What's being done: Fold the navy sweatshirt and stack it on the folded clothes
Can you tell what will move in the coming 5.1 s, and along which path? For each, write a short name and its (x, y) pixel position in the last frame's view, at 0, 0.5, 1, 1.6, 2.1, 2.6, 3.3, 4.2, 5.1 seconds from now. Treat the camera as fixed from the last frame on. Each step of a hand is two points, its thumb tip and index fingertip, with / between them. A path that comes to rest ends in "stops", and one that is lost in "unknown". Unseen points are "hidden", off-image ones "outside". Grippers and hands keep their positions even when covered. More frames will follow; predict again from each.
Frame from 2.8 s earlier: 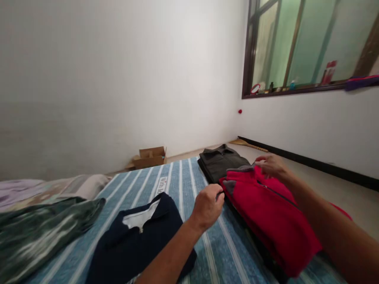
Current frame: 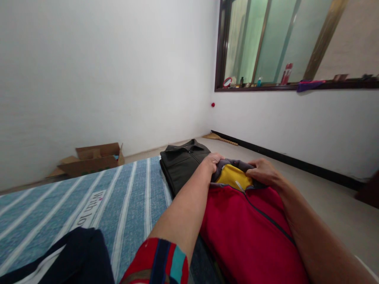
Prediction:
red fleece jacket with gray collar: (252, 225) (251, 224) (253, 225) (254, 227) (256, 227) (256, 228) (253, 230) (254, 229) (260, 231)
left hand: (228, 163)/(230, 165) (234, 166)/(234, 167) (233, 168)/(236, 170) (239, 168)/(239, 169) (237, 167)/(238, 170) (238, 165)/(237, 168) (214, 177)/(209, 177) (200, 181)/(199, 176) (198, 182)/(197, 174)
right hand: (250, 175)/(246, 177) (254, 172)/(247, 170) (244, 165)/(238, 165) (245, 164)/(241, 164) (251, 157)/(251, 160) unknown

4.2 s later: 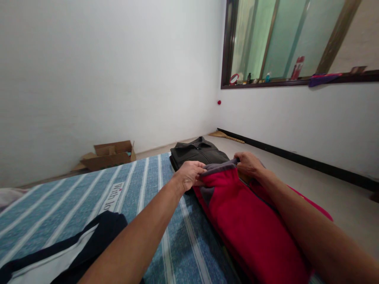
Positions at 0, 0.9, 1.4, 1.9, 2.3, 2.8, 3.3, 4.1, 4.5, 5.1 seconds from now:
left hand: (208, 174)/(208, 170) (207, 174)/(206, 167) (209, 173)/(210, 166) (209, 174)/(208, 166) (203, 173)/(202, 159) (209, 180)/(218, 182) (210, 175)/(216, 179) (206, 177)/(212, 180) (217, 166)/(218, 170) (213, 177)/(218, 176)
right hand: (238, 165)/(235, 165) (232, 188)/(231, 194) (224, 205)/(234, 201) (228, 198)/(228, 194) (235, 199)/(233, 197) (237, 198)/(228, 191) (236, 192)/(223, 187) (232, 169)/(225, 170) (234, 168)/(229, 167) (236, 166)/(232, 167)

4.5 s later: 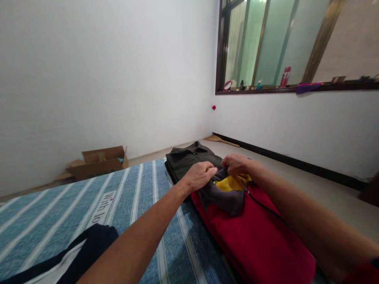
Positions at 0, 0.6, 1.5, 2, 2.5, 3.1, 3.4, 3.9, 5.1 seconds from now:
left hand: (214, 172)/(215, 176) (211, 183)/(215, 181) (218, 182)/(219, 179) (217, 183)/(221, 179) (219, 179)/(219, 179) (218, 179)/(217, 179) (218, 178)/(217, 177) (214, 174)/(213, 175) (223, 175)/(228, 177)
right hand: (231, 173)/(226, 172) (233, 171)/(229, 172) (230, 176)/(225, 175) (232, 172)/(228, 172) (233, 171)/(232, 170) (240, 167)/(240, 166) (240, 164)/(238, 163) (241, 162)/(236, 160) (252, 178)/(251, 182)

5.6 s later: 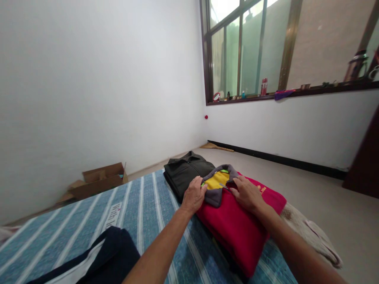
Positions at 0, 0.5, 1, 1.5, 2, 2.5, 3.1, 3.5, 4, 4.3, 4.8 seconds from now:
left hand: (205, 186)/(205, 179) (197, 191)/(193, 182) (201, 202)/(197, 192) outside/(173, 283) outside outside outside outside outside outside outside
right hand: (231, 188)/(232, 186) (222, 195)/(226, 192) (221, 204)/(227, 202) (201, 255)/(203, 251) outside outside outside outside outside outside outside

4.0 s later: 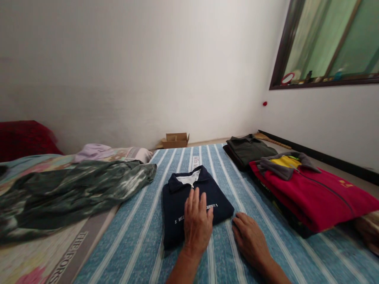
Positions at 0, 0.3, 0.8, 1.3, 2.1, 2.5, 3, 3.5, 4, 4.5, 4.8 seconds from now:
left hand: (209, 207)/(207, 194) (208, 206)/(197, 195) (210, 211)/(197, 199) (210, 211)/(197, 198) (201, 215)/(192, 202) (202, 218)/(192, 205) stops
right hand: (235, 226)/(231, 224) (235, 226)/(231, 223) (235, 233)/(234, 226) (235, 231)/(233, 225) (236, 229)/(233, 226) (225, 200)/(222, 199) (217, 194)/(214, 195) (217, 193)/(215, 197) (224, 208)/(226, 216) (211, 264)/(211, 275) (208, 198)/(207, 205)

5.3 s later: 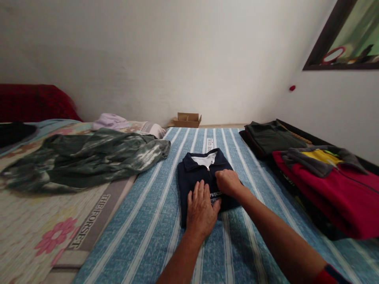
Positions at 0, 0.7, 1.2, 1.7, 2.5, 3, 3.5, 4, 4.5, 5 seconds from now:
left hand: (216, 200)/(207, 185) (219, 200)/(208, 186) (219, 201)/(209, 187) (218, 200)/(208, 186) (205, 186)/(202, 181) stops
right hand: (220, 178)/(218, 181) outside (224, 268)/(215, 282) outside (229, 201)/(228, 190) (220, 198)/(217, 187) (220, 199)/(217, 188) (221, 198)/(217, 186) (221, 200)/(216, 187) (217, 200)/(212, 187)

